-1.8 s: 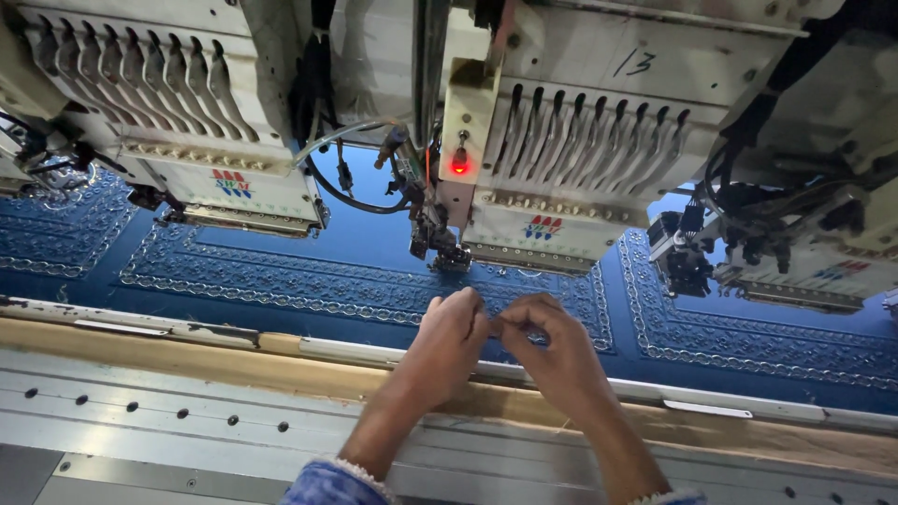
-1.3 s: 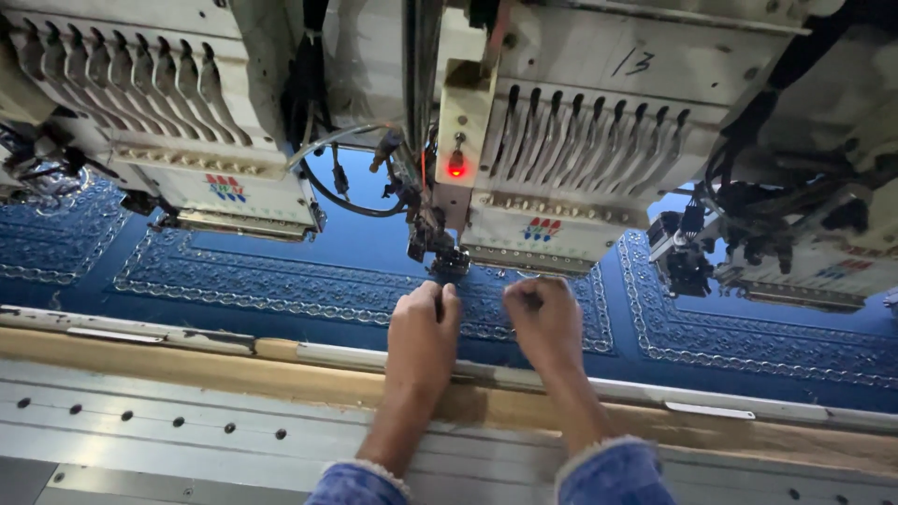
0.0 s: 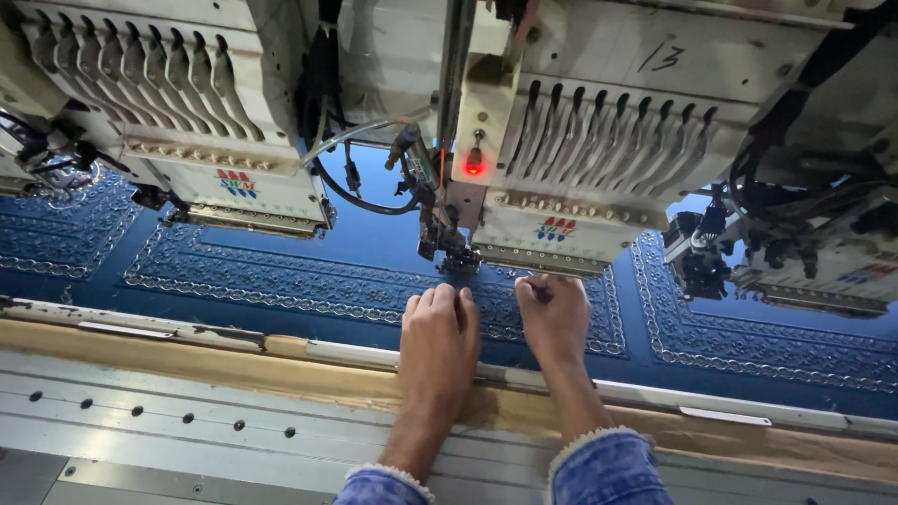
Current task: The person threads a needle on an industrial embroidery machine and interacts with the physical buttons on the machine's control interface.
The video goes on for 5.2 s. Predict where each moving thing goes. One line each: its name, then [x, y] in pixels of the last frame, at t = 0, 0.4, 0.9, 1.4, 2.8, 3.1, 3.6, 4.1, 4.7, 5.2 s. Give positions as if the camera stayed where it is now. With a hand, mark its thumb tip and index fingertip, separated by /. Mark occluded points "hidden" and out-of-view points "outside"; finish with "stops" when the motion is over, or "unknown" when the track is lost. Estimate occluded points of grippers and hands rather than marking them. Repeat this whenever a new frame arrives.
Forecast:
left hand: [465, 293]/[466, 315] [465, 291]/[466, 315] [465, 290]/[467, 314] [465, 289]/[465, 314] [474, 292]/[467, 300] [504, 279]/[506, 278] [503, 278]/[498, 275] [502, 278]/[495, 276] [503, 279]/[498, 278] [498, 277]/[508, 292]
right hand: [518, 287]/[520, 288] [522, 285]/[520, 286] [522, 284]/[521, 285] [527, 283]/[526, 282] [507, 293]/[510, 277] [515, 296]/[514, 274] [507, 289]/[510, 268] [514, 299]/[513, 272] [513, 296]/[514, 275] [513, 301]/[517, 279]

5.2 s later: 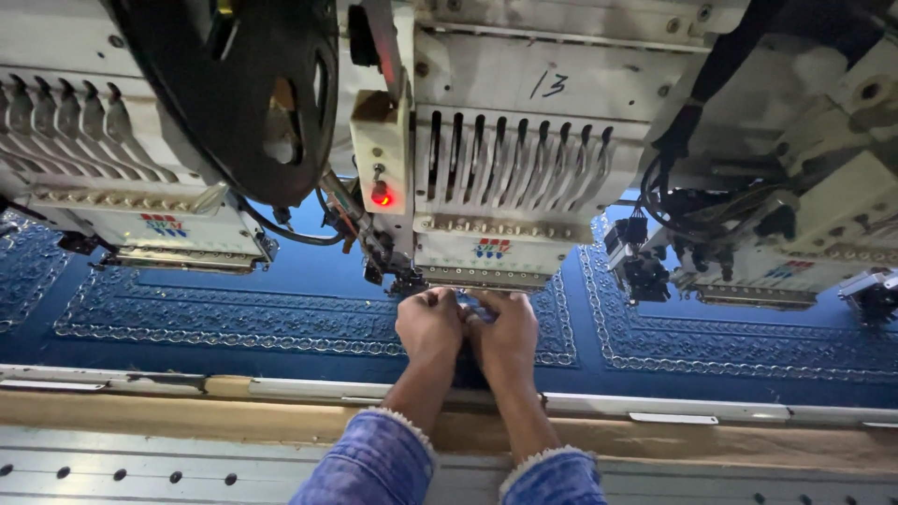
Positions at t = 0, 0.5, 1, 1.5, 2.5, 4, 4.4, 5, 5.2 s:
thin embroidery thread: [462, 296] [459, 330] [447, 344] [434, 347] [435, 404] hidden hidden hidden hidden
left hand: [450, 297]/[463, 311] [458, 352]/[458, 391] [445, 328]/[449, 337] [414, 369]/[430, 374] [407, 423]/[419, 401] unknown
right hand: [467, 319]/[471, 298] [454, 306]/[456, 314] [463, 385]/[460, 402] [457, 277]/[468, 286] [462, 413]/[440, 402] unknown

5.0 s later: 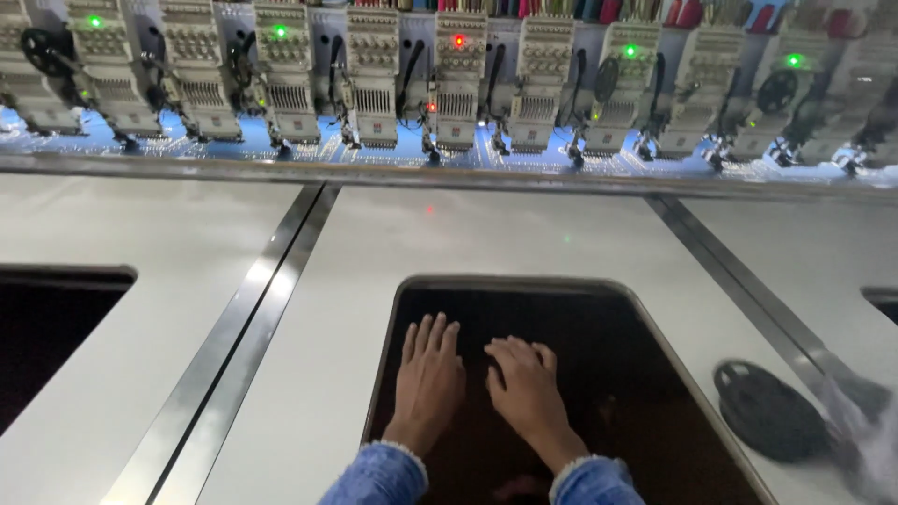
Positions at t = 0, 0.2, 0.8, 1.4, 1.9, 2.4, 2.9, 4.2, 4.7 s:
left hand: [455, 357]/[454, 319] [433, 410]/[432, 362] outside outside outside outside outside [475, 306]/[458, 272] [459, 192]/[440, 173]
right hand: [491, 367]/[483, 345] [475, 425]/[470, 393] outside outside outside outside outside [501, 325]/[520, 292] [477, 195]/[486, 174]

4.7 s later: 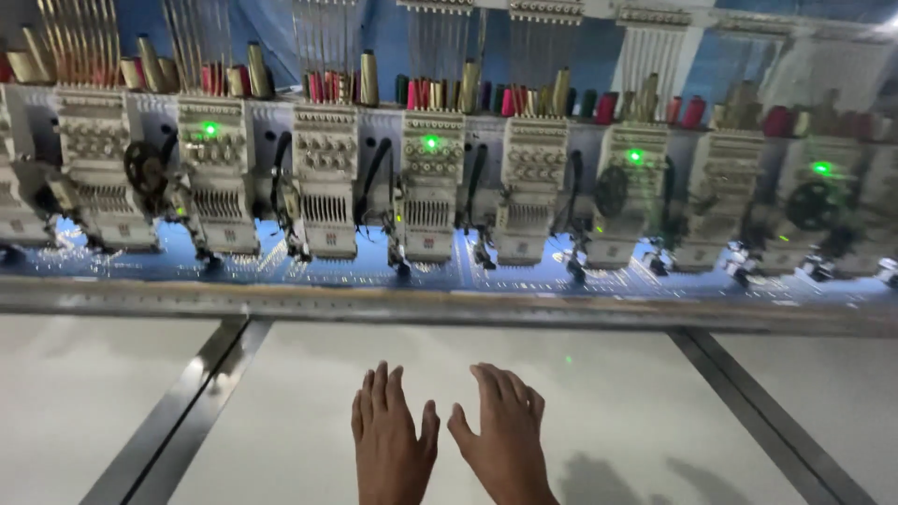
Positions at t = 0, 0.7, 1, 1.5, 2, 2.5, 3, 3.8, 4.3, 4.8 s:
left hand: [432, 408]/[401, 372] [419, 292]/[410, 275] [422, 299]/[420, 288] [428, 301]/[420, 292] [429, 306]/[422, 295] [426, 303]/[421, 289] [426, 305]/[420, 291] [425, 300]/[420, 288] [432, 311]/[425, 297] [432, 309]/[425, 295]
right hand: [462, 413]/[478, 373] [431, 301]/[439, 284] [434, 289]/[437, 286] [433, 297]/[433, 288] [434, 296]/[433, 288] [428, 260]/[427, 254] [429, 253]/[424, 249] [435, 274]/[431, 272] [435, 298]/[432, 288] [435, 298]/[432, 290]

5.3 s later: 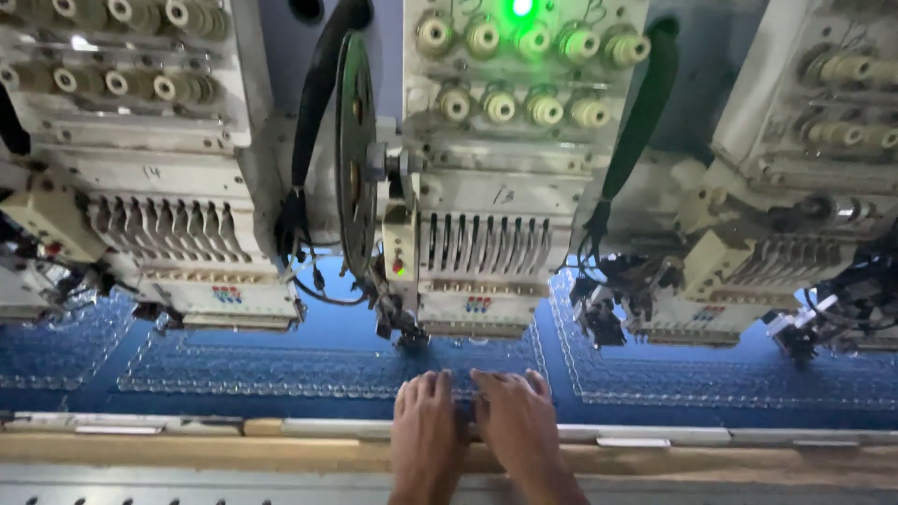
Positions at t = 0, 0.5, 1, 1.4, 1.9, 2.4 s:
left hand: [458, 410]/[448, 373] [432, 387]/[435, 341] [428, 365]/[426, 343] [424, 338]/[428, 328] [430, 358]/[428, 327] [427, 382]/[424, 327]
right hand: [479, 399]/[473, 371] [479, 376]/[485, 327] [479, 380]/[487, 330] [480, 380]/[487, 331] [487, 383]/[488, 332] [489, 387]/[488, 329]

